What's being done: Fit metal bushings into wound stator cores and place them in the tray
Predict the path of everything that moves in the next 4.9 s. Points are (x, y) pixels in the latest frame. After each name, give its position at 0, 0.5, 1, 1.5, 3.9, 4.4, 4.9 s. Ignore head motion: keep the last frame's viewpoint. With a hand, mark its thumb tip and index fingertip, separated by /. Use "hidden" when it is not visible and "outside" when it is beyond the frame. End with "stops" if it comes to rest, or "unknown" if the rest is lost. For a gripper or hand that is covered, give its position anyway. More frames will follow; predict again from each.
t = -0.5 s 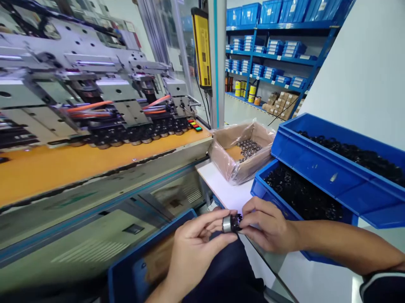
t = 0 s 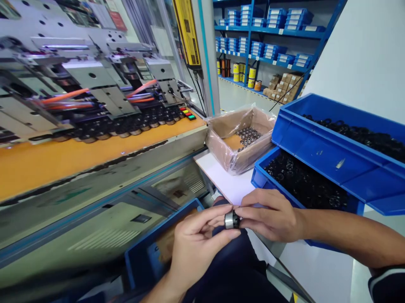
silver metal stator core: (229, 221) (230, 225) (235, 231) (239, 221) hidden hidden hidden
left hand: (237, 232)/(232, 207) (241, 237)/(236, 213) (235, 234)/(237, 223) (231, 227)/(231, 206) unknown
right hand: (244, 224)/(238, 214) (241, 232)/(237, 219) (245, 232)/(239, 224) (242, 226)/(239, 216) unknown

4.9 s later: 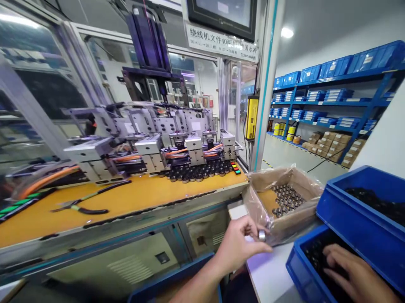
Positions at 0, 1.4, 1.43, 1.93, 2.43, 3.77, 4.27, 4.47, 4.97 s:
silver metal stator core: (261, 235) outside outside outside outside outside outside (234, 302) outside
black plastic ring insert: hidden outside outside outside outside hidden outside (229, 302) outside
left hand: (276, 251)/(256, 237) outside outside outside outside outside outside/(248, 299) outside/(243, 290) outside
right hand: (326, 263)/(331, 275) outside outside outside outside unknown

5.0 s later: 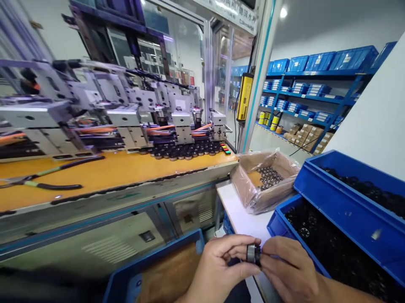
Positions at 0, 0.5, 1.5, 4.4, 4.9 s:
silver metal stator core: (251, 253) (253, 258) (261, 275) hidden hidden
black plastic ring insert: (258, 255) (260, 258) (262, 268) hidden hidden
left hand: (260, 275)/(258, 243) (264, 283)/(262, 246) (263, 287)/(268, 264) unknown
right hand: (267, 266)/(256, 265) (269, 265)/(262, 253) (275, 276)/(264, 270) unknown

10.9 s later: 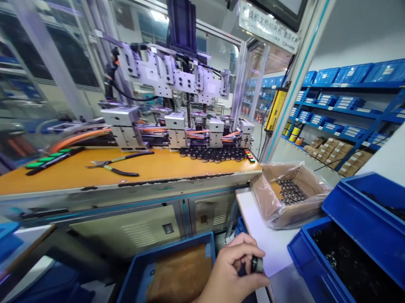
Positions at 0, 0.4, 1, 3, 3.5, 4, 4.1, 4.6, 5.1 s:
silver metal stator core: (259, 265) (268, 272) (291, 296) (281, 284) (287, 287) outside outside outside (304, 296)
black plastic ring insert: (254, 264) (264, 270) (286, 294) (277, 283) (283, 286) (291, 302) hidden hidden hidden
black plastic ring insert: hidden (371, 225) (302, 299) hidden hidden hidden hidden hidden hidden
black plastic ring insert: hidden hidden hidden hidden (295, 289) outside (297, 299) (303, 295) (302, 285)
left hand: (273, 290)/(267, 258) (281, 300)/(277, 265) outside/(298, 287) outside/(285, 275) outside/(296, 281) outside/(301, 295) outside/(307, 293) outside/(303, 284) outside/(299, 284)

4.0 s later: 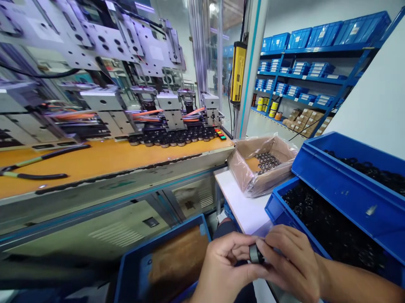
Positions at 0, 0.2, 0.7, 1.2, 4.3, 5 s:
silver metal stator core: (254, 253) (254, 257) (257, 253) (260, 245) hidden hidden
silver metal stator core: hidden hidden hidden hidden (248, 175) (243, 250)
black plastic ring insert: (260, 253) (254, 250) (257, 246) (260, 237) hidden hidden
left hand: (267, 274)/(259, 245) (268, 277)/(261, 243) (260, 264)/(259, 237) (253, 259)/(258, 237) (255, 183)/(246, 172) (254, 277)/(250, 238)
right hand: (263, 268)/(256, 248) (267, 262)/(257, 250) (269, 255)/(262, 248) (269, 250)/(263, 245) (295, 200)/(293, 201) (261, 260)/(252, 251)

